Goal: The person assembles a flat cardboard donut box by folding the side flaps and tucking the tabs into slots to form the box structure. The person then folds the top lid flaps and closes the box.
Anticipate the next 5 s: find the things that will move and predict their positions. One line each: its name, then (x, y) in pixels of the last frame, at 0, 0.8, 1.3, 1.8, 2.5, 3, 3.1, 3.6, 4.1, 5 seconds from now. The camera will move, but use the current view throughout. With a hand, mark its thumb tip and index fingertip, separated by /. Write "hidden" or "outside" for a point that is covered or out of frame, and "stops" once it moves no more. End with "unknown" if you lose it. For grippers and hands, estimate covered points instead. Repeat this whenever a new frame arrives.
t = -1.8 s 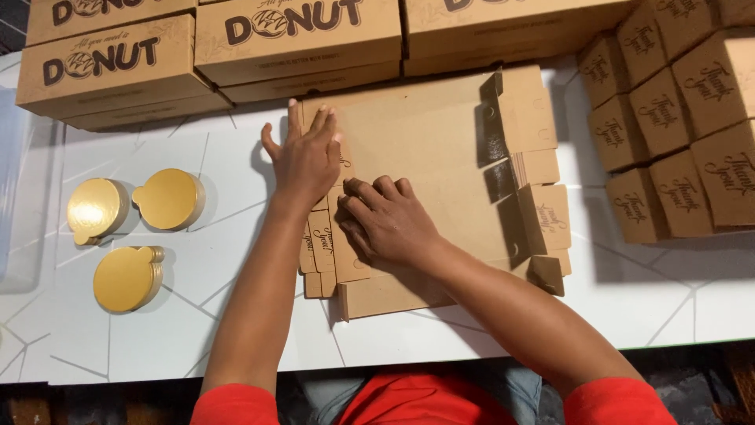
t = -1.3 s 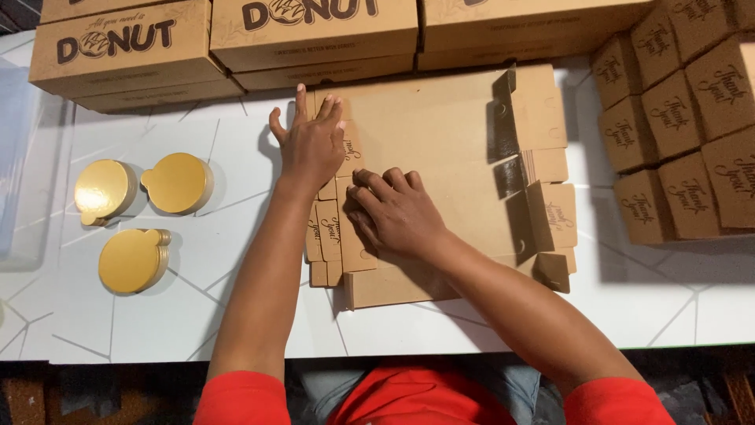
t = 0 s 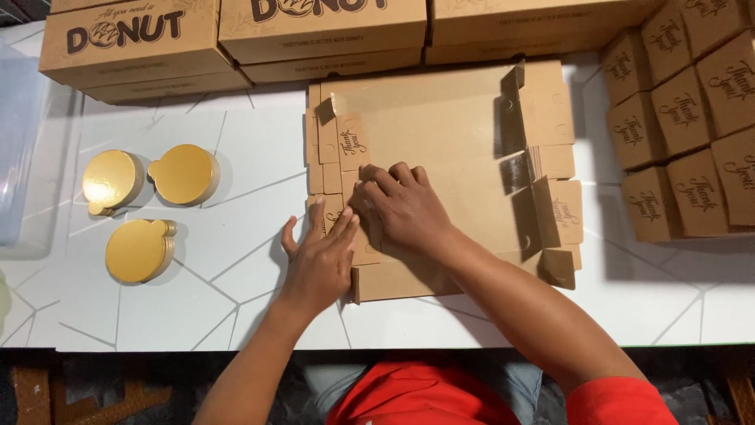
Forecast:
brown cardboard donut box: (439, 183) (437, 185) (434, 186) (433, 199) (429, 180) (430, 176) (430, 177) (430, 177) (429, 177) (427, 187)
left hand: (351, 245)/(356, 222) (351, 189)/(347, 164) (349, 200)/(354, 181) (410, 354)/(401, 310) (358, 261)/(337, 259) (380, 242)/(331, 230) (376, 240)/(360, 221) (395, 258)/(394, 232) (424, 262)/(427, 235) (304, 288)/(347, 277)
right hand: (362, 200)/(368, 199) (373, 200)/(369, 193) (460, 250)/(453, 227) (554, 237)/(548, 220) (555, 233)/(551, 226) (550, 222)/(534, 214) (543, 225)/(525, 213) (477, 267)/(476, 229) (456, 265)/(451, 232) (551, 268)/(540, 246)

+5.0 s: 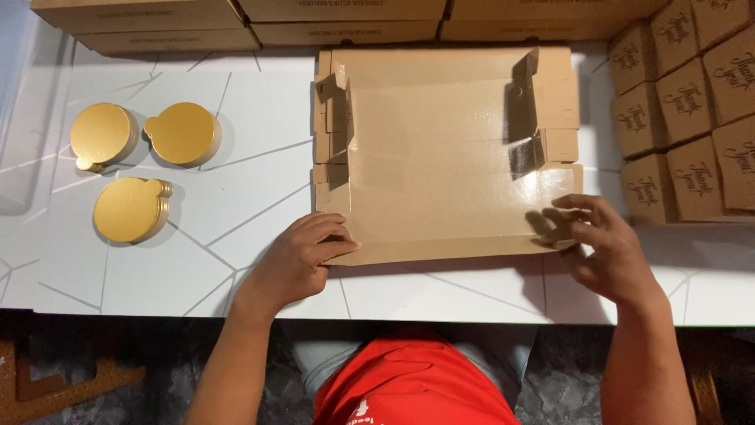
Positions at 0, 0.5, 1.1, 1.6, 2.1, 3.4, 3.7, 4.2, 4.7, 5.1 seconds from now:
brown cardboard donut box: (439, 163) (439, 159) (440, 158) (442, 159) (442, 157) (436, 151) stops
left hand: (310, 258)/(355, 248) (307, 259)/(352, 245) (297, 246)/(341, 239) (333, 236)/(372, 218) (385, 208)/(401, 198) (531, 200)/(536, 204) (537, 200)/(543, 202) (529, 196)/(532, 211) (527, 200)/(524, 209) (534, 201)/(543, 202)
right hand: (552, 250)/(544, 228) (573, 236)/(550, 227) (573, 237)/(541, 199) (565, 228)/(559, 196) (564, 223)/(571, 200) (583, 218)/(590, 203) (578, 206)/(587, 191) (577, 204)/(590, 197) (568, 209)/(575, 202) (569, 209)/(566, 202)

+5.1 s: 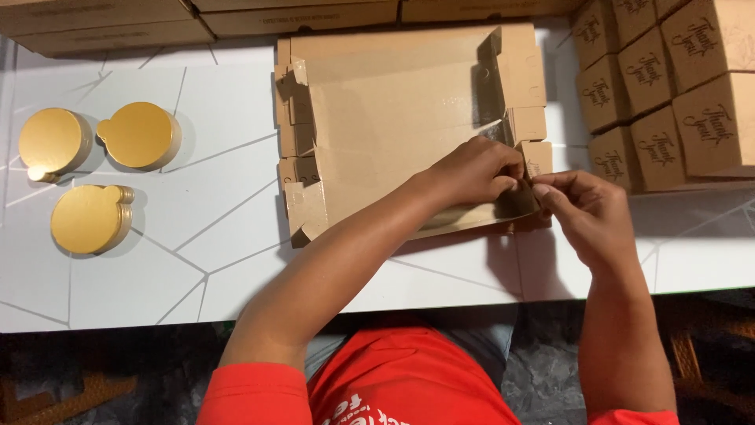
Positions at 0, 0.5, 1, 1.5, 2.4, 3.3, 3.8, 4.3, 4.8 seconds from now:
brown cardboard donut box: (403, 135) (400, 133) (402, 135) (402, 136) (412, 151) (396, 161) (396, 162) (400, 156) (402, 147)
left hand: (505, 183)/(514, 183) (508, 180)/(509, 183) (508, 173)/(501, 177) (466, 195)/(468, 198) (354, 270)/(314, 216) (326, 267)/(308, 250) (314, 278)/(304, 248) (345, 289)/(320, 233) (332, 254)/(320, 213)
right hand: (539, 189)/(536, 181) (524, 196)/(533, 189) (529, 198)/(536, 166) (542, 186)/(537, 171) (391, 266)/(400, 207) (380, 256)/(383, 204) (377, 255)/(381, 203) (381, 239)/(386, 204) (389, 222)/(388, 208)

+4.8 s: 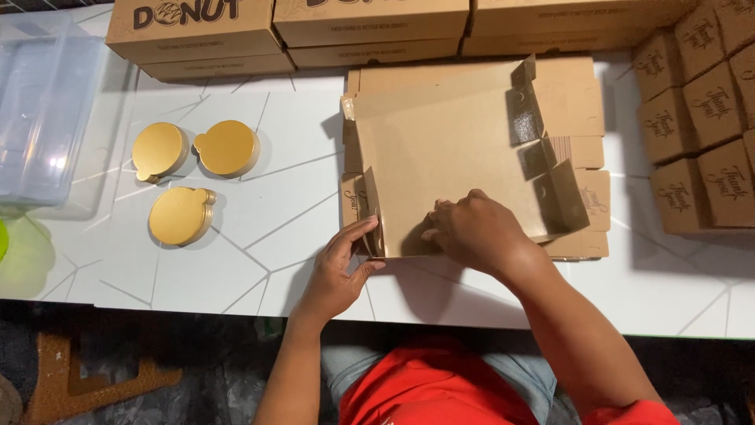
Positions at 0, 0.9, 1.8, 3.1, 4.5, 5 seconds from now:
brown cardboard donut box: (455, 165) (448, 170) (447, 168) (444, 157) (443, 152) (442, 151)
left hand: (383, 261)/(375, 221) (387, 255)/(353, 188) (379, 258)/(362, 233) (350, 241)/(348, 227) (364, 243)/(356, 229) (367, 240)/(350, 215)
right hand: (437, 236)/(436, 223) (408, 261)/(419, 216) (411, 265)/(418, 216) (387, 256)/(377, 232) (384, 231)/(369, 236) (378, 223)/(367, 228)

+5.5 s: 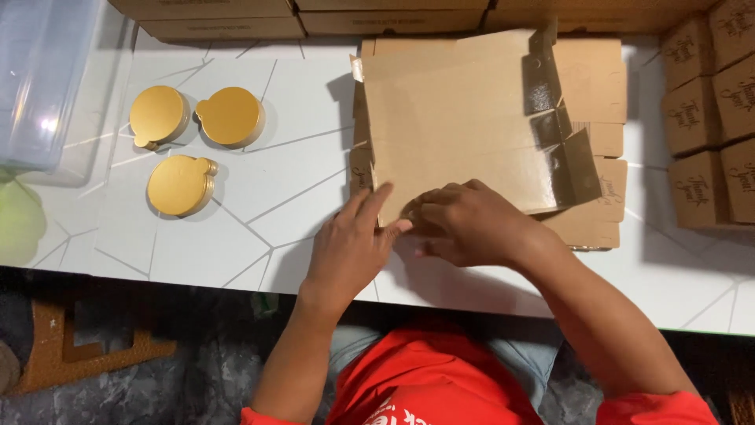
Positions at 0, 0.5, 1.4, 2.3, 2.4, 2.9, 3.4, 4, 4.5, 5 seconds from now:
left hand: (407, 221)/(389, 184) (400, 231)/(381, 205) (393, 209)/(373, 180) (381, 128)/(368, 132) (370, 130)/(369, 143) (368, 138)/(359, 120) (369, 141)/(359, 104) (374, 161)/(356, 117) (385, 131)/(373, 125) (379, 149)/(380, 118)
right hand: (421, 251)/(420, 226) (527, 221)/(543, 198) (559, 201)/(587, 163) (548, 116)/(570, 123) (558, 117)/(569, 126) (555, 142)/(566, 126) (559, 149)/(578, 118) (556, 121)/(585, 92) (559, 118)/(559, 86) (564, 112)/(591, 93)

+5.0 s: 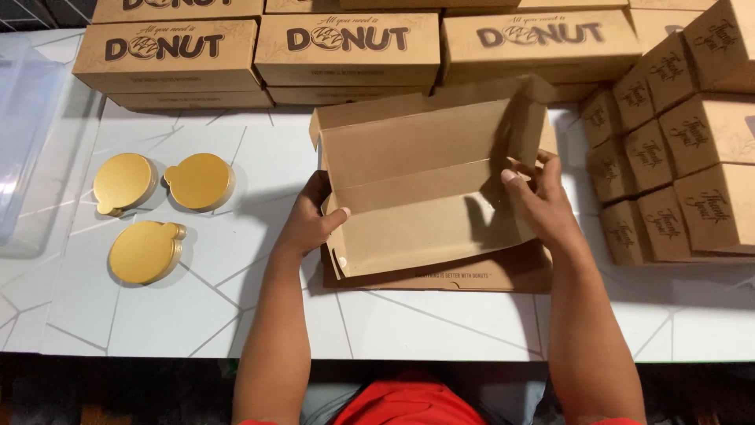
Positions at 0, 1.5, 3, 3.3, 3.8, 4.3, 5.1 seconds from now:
brown cardboard donut box: (425, 183) (437, 213) (441, 205) (442, 209) (441, 211) (445, 213) (442, 205)
left hand: (346, 210)/(346, 183) (338, 201)/(350, 200) (344, 227)/(346, 198) (343, 225)/(333, 193) (347, 214)/(325, 191) (344, 209)/(321, 190) (355, 214)/(339, 195)
right hand: (506, 173)/(526, 155) (594, 196)/(614, 207) (365, 217)/(364, 222) (367, 219)/(361, 223) (353, 226)/(351, 221) (358, 232)/(360, 227) (359, 240)/(354, 232)

